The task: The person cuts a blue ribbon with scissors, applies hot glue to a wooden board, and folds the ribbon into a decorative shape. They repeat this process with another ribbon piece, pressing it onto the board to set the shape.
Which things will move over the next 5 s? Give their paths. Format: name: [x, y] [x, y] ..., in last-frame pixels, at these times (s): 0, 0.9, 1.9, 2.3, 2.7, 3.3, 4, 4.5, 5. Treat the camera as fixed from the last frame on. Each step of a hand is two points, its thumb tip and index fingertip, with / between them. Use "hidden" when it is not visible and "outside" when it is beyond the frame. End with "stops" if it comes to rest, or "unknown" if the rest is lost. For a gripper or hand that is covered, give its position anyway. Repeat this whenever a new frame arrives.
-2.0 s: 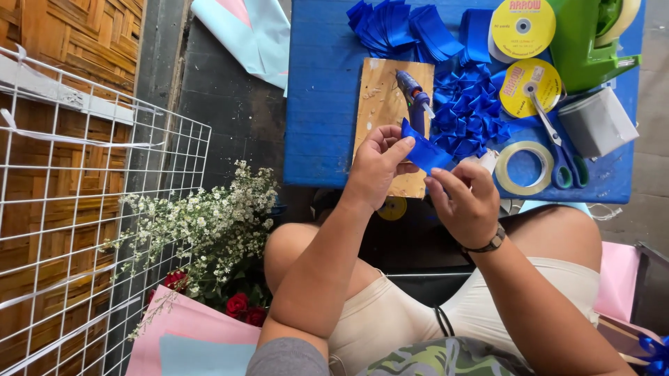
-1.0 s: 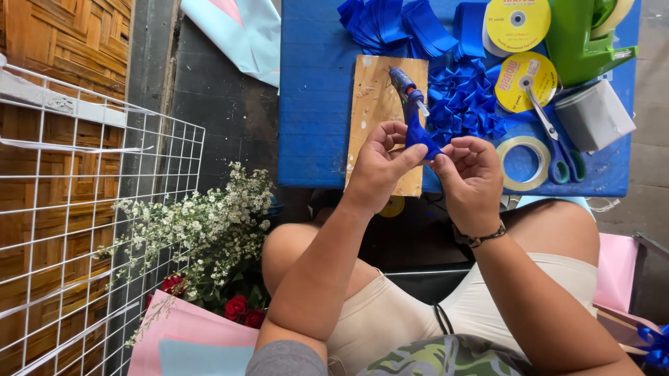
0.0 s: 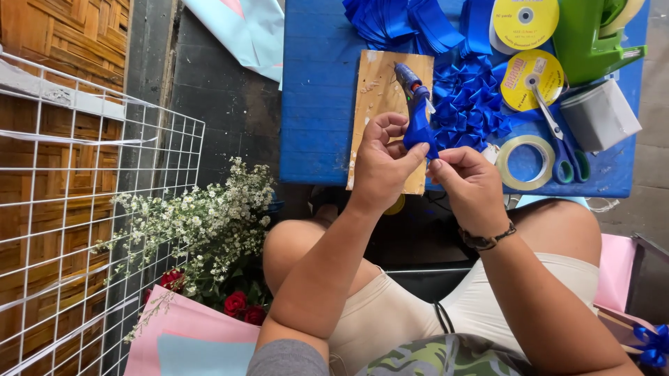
blue satin ribbon piece: [420, 132] [423, 131] [434, 129] [438, 128] [439, 130] [443, 130] [440, 138] [438, 146] [433, 144]
left hand: [427, 149]/[403, 119] [428, 149]/[406, 116] [429, 148]/[401, 105] [429, 149]/[403, 103] [433, 154]/[410, 104] [432, 153]/[410, 106] [435, 158]/[418, 107] [443, 162]/[431, 116] [444, 160]/[433, 114]
right hand: [433, 161]/[434, 160] [435, 159]/[431, 160] [448, 152]/[441, 152] [443, 145]/[448, 147] [439, 145]/[446, 144] [443, 143]/[446, 144] [464, 125]/[465, 116] [463, 140]/[459, 142] [466, 146]/[450, 150]

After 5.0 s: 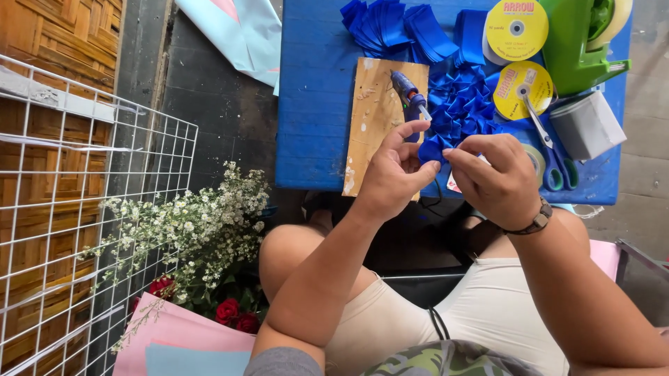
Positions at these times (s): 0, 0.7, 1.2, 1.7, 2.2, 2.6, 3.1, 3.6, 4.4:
blue satin ribbon piece: [431, 151] [427, 151] [430, 152] [444, 146] [437, 148] [439, 151] [454, 143] [447, 155] [396, 124]
left hand: [441, 167]/[431, 121] [438, 166]/[424, 124] [435, 170]/[428, 127] [437, 165]/[429, 128] [439, 165]/[428, 135] [443, 167]/[434, 137] [442, 207]/[447, 172] [447, 187]/[441, 174] [402, 138]/[396, 138]
right hand: [463, 153]/[447, 157] [469, 164]/[439, 154] [450, 159]/[446, 151] [456, 149]/[448, 158] [450, 150]/[445, 166] [449, 156]/[444, 161] [461, 150]/[456, 160] [456, 160]/[452, 164] [431, 258]/[417, 254]

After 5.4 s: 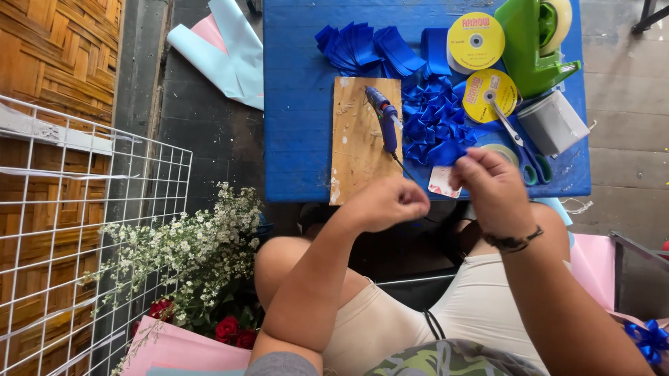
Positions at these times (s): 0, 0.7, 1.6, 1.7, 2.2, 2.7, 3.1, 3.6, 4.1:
blue satin ribbon piece: [447, 153] [496, 81] hidden hidden hidden hidden hidden hidden hidden
left hand: [429, 211]/[428, 205] [430, 354]/[435, 356] [357, 183]/[349, 173] [364, 187]/[358, 176] [402, 212]/[427, 196] [294, 130]/[287, 123] [317, 138]/[310, 126] [325, 141]/[311, 128] [319, 126]/[308, 113]
right hand: [463, 160]/[461, 157] [506, 91]/[511, 87] [473, 118]/[478, 107] [468, 122]/[477, 109] [492, 223]/[481, 235] [658, 261]/[645, 252] [566, 255]/[531, 269] [586, 308]/[591, 298] [623, 183]/[626, 156]

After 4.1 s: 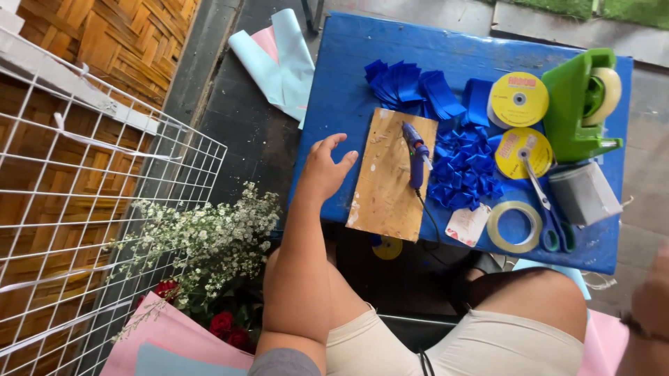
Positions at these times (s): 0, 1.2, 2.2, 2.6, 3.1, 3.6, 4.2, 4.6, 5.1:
blue satin ribbon piece: hidden [433, 84] [385, 188] stops
blue hot glue gun: [418, 148] [418, 148] [418, 148] [417, 144] [442, 183] [430, 183] stops
left hand: [355, 151]/[346, 136] [326, 135]/[323, 122] [348, 165]/[353, 151] [381, 201]/[388, 168] [382, 200]/[395, 172] [389, 202]/[392, 169] [386, 196]/[393, 168] stops
right hand: [652, 267]/[660, 241] [425, 84]/[425, 74] [396, 204]/[405, 194] [405, 159]/[422, 163] [439, 198]/[438, 217] [428, 201]/[432, 218] [432, 199]/[433, 211] [432, 198]/[432, 207] [426, 200]/[430, 210]

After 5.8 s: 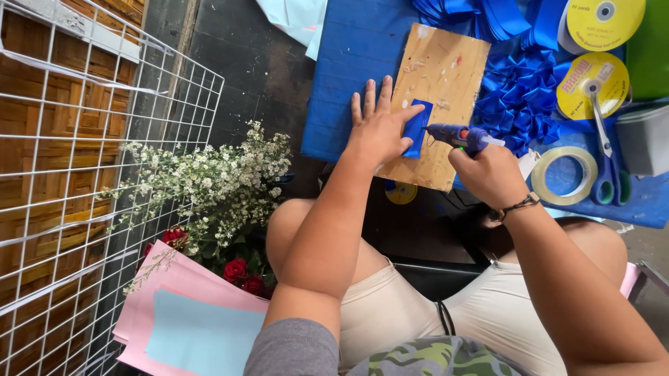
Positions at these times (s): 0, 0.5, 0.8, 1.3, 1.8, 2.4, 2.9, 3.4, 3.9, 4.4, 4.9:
blue satin ribbon piece: [416, 128] [416, 129] [416, 129] [416, 130] [416, 128] [415, 128] [416, 128] [416, 126] [417, 124] [403, 146] [403, 134]
blue hot glue gun: [463, 137] [458, 147] [458, 157] [458, 151] [475, 146] [462, 148] [457, 151] [482, 143] [467, 78] [465, 84] [465, 84]
left hand: [411, 142]/[422, 106] [412, 150]/[422, 106] [411, 151]/[422, 106] [410, 155]/[422, 106] [409, 153]/[423, 100] [405, 152]/[416, 109] [404, 151]/[416, 108] [403, 149]/[418, 102] [405, 138]/[387, 146] [380, 155]/[379, 156] [373, 136]/[381, 142]
right hand: [456, 155]/[463, 168] [452, 166]/[462, 173] [453, 173]/[461, 180] [452, 168]/[465, 171] [465, 166]/[475, 189] [455, 169]/[462, 180] [451, 169]/[460, 176] [469, 161]/[473, 190] [448, 91]/[459, 110] [495, 142]/[487, 115] [425, 129]/[423, 118]

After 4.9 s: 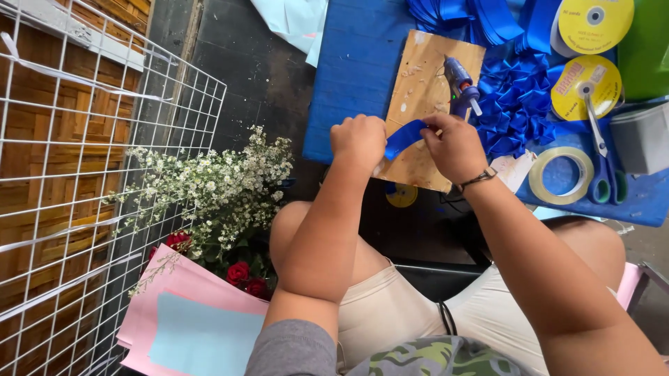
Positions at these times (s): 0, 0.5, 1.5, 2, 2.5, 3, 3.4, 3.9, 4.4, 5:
blue satin ribbon piece: [402, 137] [411, 142] [408, 146] [415, 147] [416, 146] [416, 143] [425, 143] [432, 122] [457, 129] [455, 128]
left hand: [373, 139]/[381, 144] [392, 132]/[408, 138] [389, 133]/[413, 140] [402, 146]/[422, 140] [405, 146]/[421, 139] [406, 127]/[417, 120] [417, 133]/[415, 132] [426, 108]/[422, 93] [441, 119]/[445, 107] [453, 135]/[442, 107]
right hand: [424, 131]/[422, 121] [436, 142]/[428, 134] [432, 153]/[426, 149] [435, 154]/[425, 150] [440, 155]/[431, 154] [442, 158]/[430, 152] [463, 152]/[454, 137] [435, 179]/[440, 169] [473, 152]/[476, 149] [465, 157]/[479, 148]

